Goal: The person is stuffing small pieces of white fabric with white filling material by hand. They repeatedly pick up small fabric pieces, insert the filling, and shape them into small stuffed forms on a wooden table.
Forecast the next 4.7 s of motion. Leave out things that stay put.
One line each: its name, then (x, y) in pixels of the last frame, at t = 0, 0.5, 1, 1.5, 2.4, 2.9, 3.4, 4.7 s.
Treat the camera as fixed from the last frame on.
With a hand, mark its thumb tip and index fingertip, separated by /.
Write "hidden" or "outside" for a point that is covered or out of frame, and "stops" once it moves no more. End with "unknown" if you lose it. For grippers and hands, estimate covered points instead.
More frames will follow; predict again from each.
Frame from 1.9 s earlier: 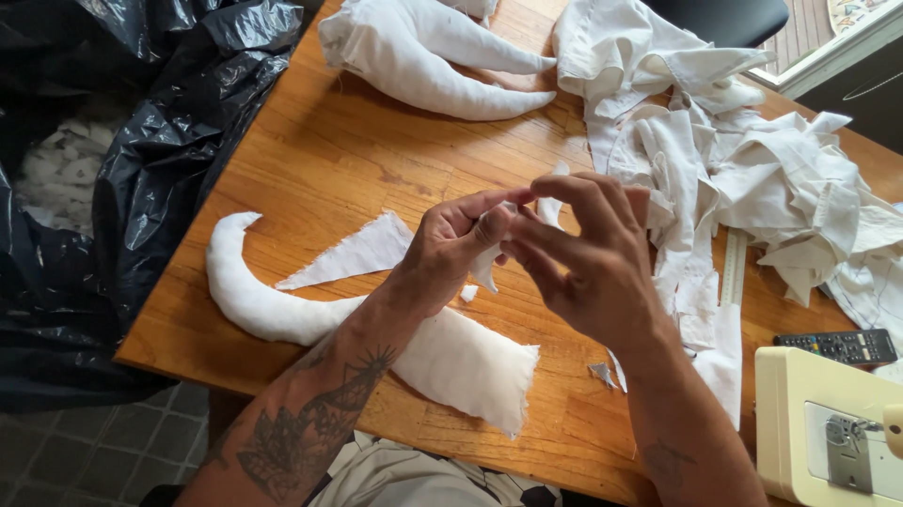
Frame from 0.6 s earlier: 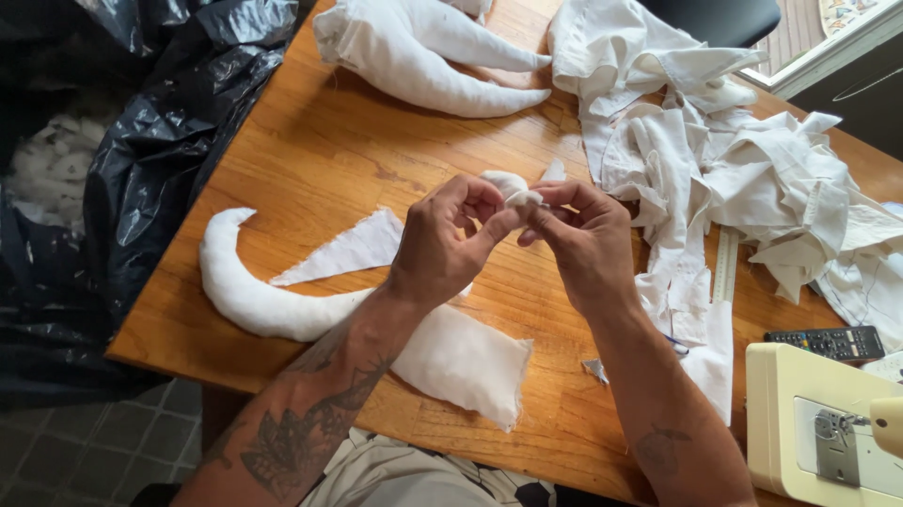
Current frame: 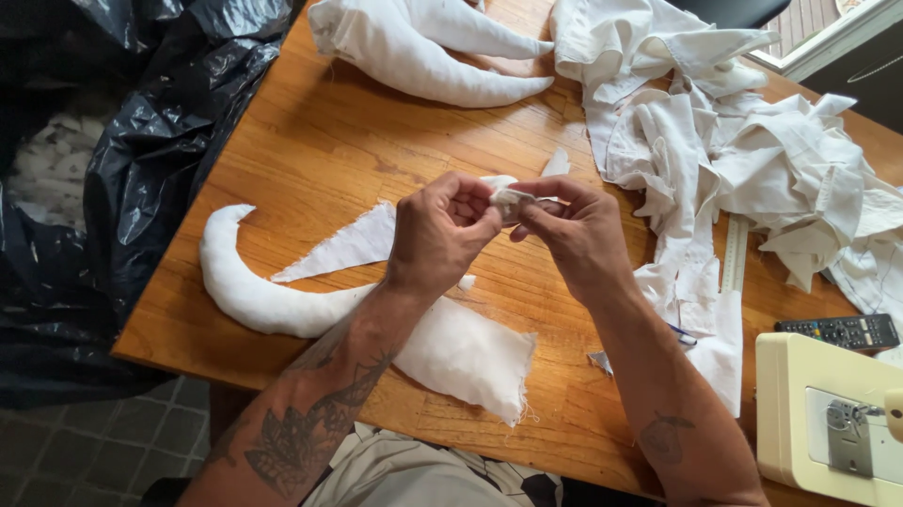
small white fabric horn: (504, 196) (505, 194) (510, 205) (512, 202) (499, 208) (473, 189) (453, 164) (486, 188)
left hand: (499, 210)/(494, 199) (497, 207)/(487, 214) (499, 211)/(490, 222) (492, 203)/(485, 212) (507, 209)/(480, 203) (486, 180)/(462, 177) (460, 159)/(436, 159) (481, 191)/(458, 185)
right hand: (512, 206)/(514, 183) (507, 213)/(510, 196) (505, 215)/(516, 205) (526, 213)/(521, 180) (538, 192)/(535, 183) (535, 220)/(510, 203) (482, 294)/(477, 295) (545, 311)/(545, 306)

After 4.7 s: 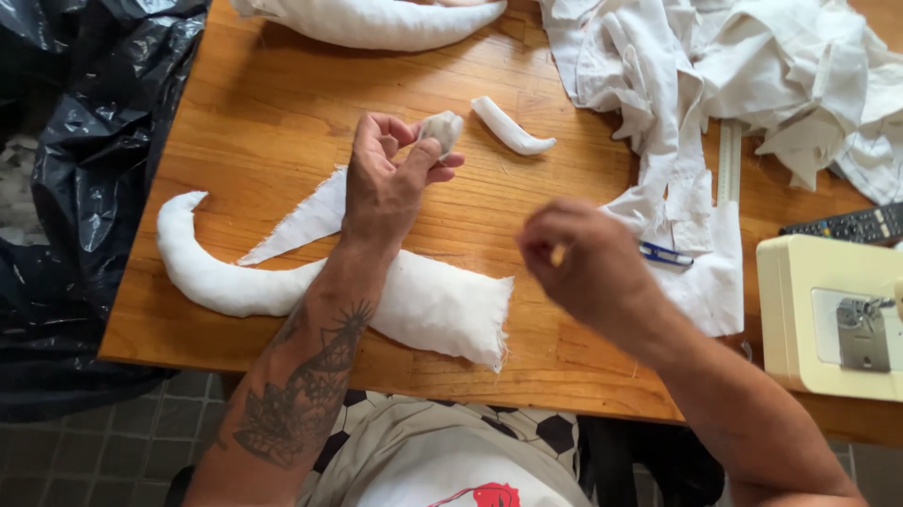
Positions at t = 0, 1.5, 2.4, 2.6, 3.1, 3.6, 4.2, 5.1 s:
small white fabric horn: (440, 134) (458, 149) (449, 145) (451, 147) (450, 146) (449, 156) (457, 154) (473, 159)
wad of white filling: hidden hidden hidden hidden (542, 279) (457, 120) (455, 140) (487, 152)
left hand: (434, 138)/(410, 136) (441, 145)/(436, 150) (447, 148)/(444, 128) (450, 150)/(448, 130) (449, 148)/(433, 132) (453, 153)/(434, 155) (459, 153)/(441, 155) (466, 161)/(454, 158)
right hand: (523, 254)/(520, 248) (537, 283)/(530, 283) (479, 330)/(480, 313) (472, 333)/(481, 318) (566, 276)/(559, 269) (456, 127)/(463, 123) (462, 165)/(464, 154) (478, 160)/(481, 151)

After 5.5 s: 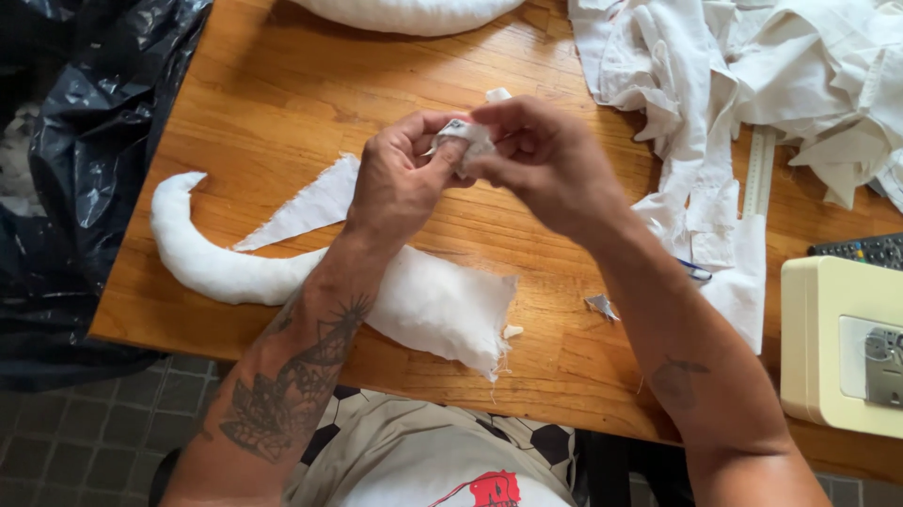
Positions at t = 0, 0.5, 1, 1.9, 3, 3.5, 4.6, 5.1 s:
wad of white filling: (478, 142) (466, 146) (536, 143) hidden hidden hidden (506, 188) (506, 188)
small tuft of white filling: hidden hidden (482, 155) (463, 183) stops
left hand: (468, 140)/(471, 125) (478, 168)/(468, 124) (459, 147)/(454, 122) (448, 135)/(438, 108) (474, 149)/(475, 132) (464, 159)/(465, 129) (459, 141)/(425, 130) (455, 134)/(451, 131)
right hand: (469, 170)/(468, 125) (486, 137)/(482, 136) (560, 132)/(550, 134) (462, 188)/(477, 110) (477, 159)/(481, 166) (477, 165)/(475, 166) (469, 165)/(478, 173) (463, 151)/(485, 142)

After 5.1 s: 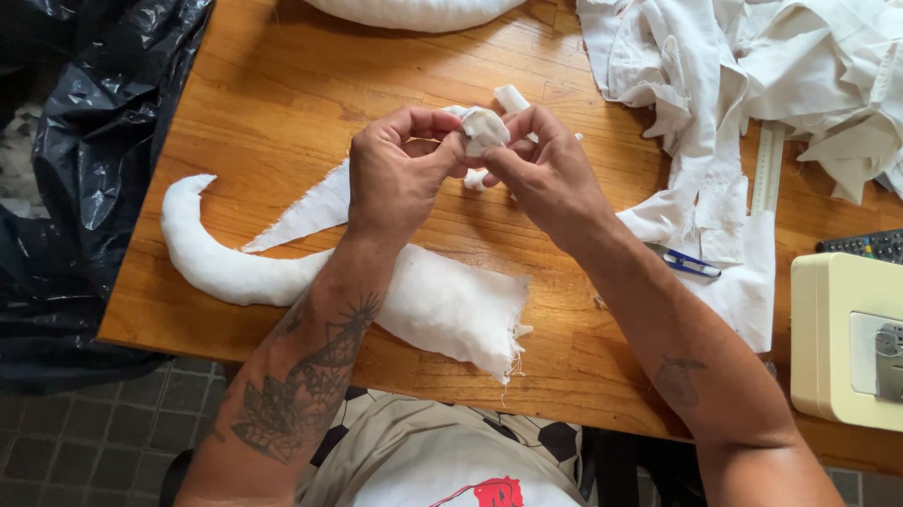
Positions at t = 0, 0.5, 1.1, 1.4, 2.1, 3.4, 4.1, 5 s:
small white fabric horn: (481, 130) (473, 133) (489, 147) (490, 155) (490, 147) (487, 124) (487, 135) (472, 136)
left hand: (465, 132)/(462, 129) (481, 143)/(464, 166) (492, 160)/(478, 187) (497, 169)/(477, 194) (483, 157)/(466, 184) (483, 137)/(468, 144) (498, 140)/(481, 156) (472, 132)/(468, 166)
right hand: (474, 149)/(495, 140) (487, 136)/(486, 112) (490, 169)/(478, 135) (488, 166)/(479, 142) (483, 166)/(483, 150) (516, 119)/(507, 137) (505, 115)/(507, 145) (489, 152)/(487, 143)

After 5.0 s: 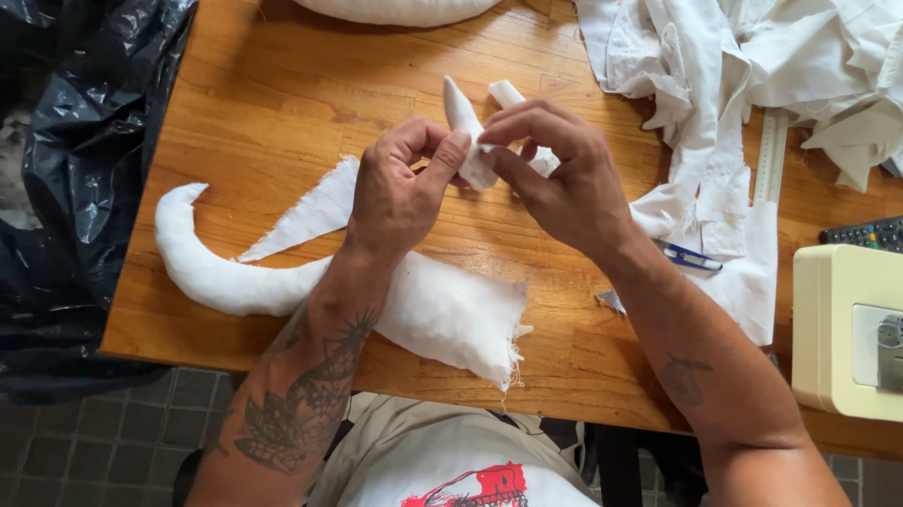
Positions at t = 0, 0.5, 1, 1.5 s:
small white fabric horn: (467, 137) (474, 156) (491, 143) (488, 138)
left hand: (466, 133)/(463, 167) (471, 137)/(468, 170) (481, 159)/(464, 162) (457, 143)/(453, 151)
right hand: (484, 153)/(482, 144) (482, 163)/(484, 154) (501, 132)/(500, 136) (501, 129)/(507, 142)

